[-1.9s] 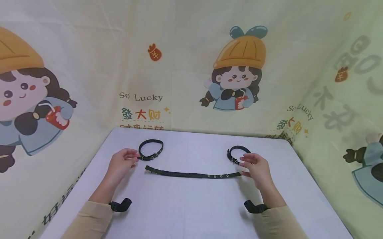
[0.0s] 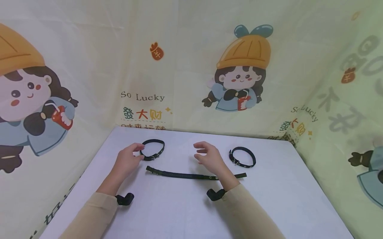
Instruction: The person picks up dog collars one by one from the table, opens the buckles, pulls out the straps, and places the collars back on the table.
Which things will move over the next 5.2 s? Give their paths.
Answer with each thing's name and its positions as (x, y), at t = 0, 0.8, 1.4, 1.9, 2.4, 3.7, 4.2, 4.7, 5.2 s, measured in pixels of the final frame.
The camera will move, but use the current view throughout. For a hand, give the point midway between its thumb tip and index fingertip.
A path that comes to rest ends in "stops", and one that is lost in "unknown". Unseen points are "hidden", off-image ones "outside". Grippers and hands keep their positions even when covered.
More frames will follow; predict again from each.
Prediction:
dark green dog collar with black padding: (153, 150) (153, 150) (153, 150) (153, 150) (153, 150) (160, 151) (160, 152) (163, 151) (164, 153)
left hand: (142, 152) (145, 155) (147, 155) (148, 156) (148, 157) (156, 154) (158, 153) (160, 152) (162, 152)
right hand: (193, 152) (179, 152) (173, 153) (167, 154) (160, 156) (161, 155) (163, 154) (165, 153) (167, 153)

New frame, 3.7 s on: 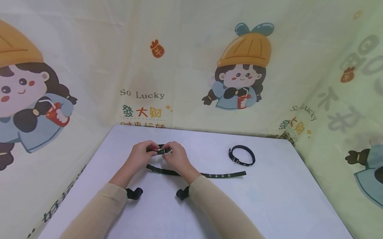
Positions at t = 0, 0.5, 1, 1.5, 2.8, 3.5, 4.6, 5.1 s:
dark green dog collar with black padding: (160, 149) (161, 150) (163, 150) (164, 151) (167, 155) stops
left hand: (156, 152) (158, 151) (160, 151) (162, 151) (165, 151) (166, 150) (169, 152) (169, 152)
right hand: (161, 153) (163, 152) (165, 151) (167, 151) (172, 153) stops

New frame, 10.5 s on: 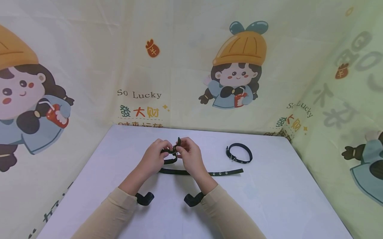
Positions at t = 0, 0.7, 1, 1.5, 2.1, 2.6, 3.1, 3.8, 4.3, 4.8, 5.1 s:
left hand: (169, 153) (169, 153) (168, 153) (168, 150) (168, 149) (167, 147) (166, 147) (165, 145) (164, 143) stops
right hand: (175, 146) (175, 146) (175, 146) (172, 147) (172, 148) (174, 148) (175, 148) (176, 148) (178, 148) (180, 148) (182, 148)

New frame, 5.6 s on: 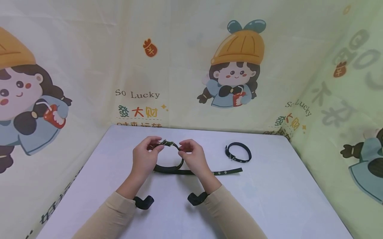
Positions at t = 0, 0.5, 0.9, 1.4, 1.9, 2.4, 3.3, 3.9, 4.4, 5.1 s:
dark green dog collar with black padding: (168, 160) (170, 163) (171, 168) (171, 169) (173, 174) (173, 177) (173, 180) (176, 179) (177, 177) (179, 175)
left hand: (161, 143) (166, 144) (170, 148) (169, 149) (169, 150) (167, 148) (155, 144) (149, 143) (145, 145) (142, 148)
right hand: (177, 149) (174, 145) (173, 147) (174, 148) (177, 149) (179, 148) (192, 146) (201, 145) (208, 148) (216, 154)

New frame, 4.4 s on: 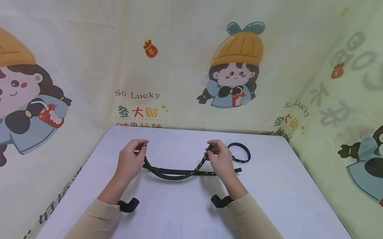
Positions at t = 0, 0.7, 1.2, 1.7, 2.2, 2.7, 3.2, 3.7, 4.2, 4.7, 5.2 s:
dark green dog collar with black padding: (177, 177) (179, 175) (182, 175) (185, 179) (186, 181) (186, 181) (186, 181) (188, 182) stops
left hand: (145, 145) (142, 148) (141, 153) (140, 158) (140, 164) (138, 168) (138, 170) (139, 172) (140, 172) (137, 170) (131, 160)
right hand: (207, 148) (216, 155) (224, 158) (228, 163) (229, 167) (230, 173) (231, 176) (234, 177) (238, 177) (244, 177) (252, 174)

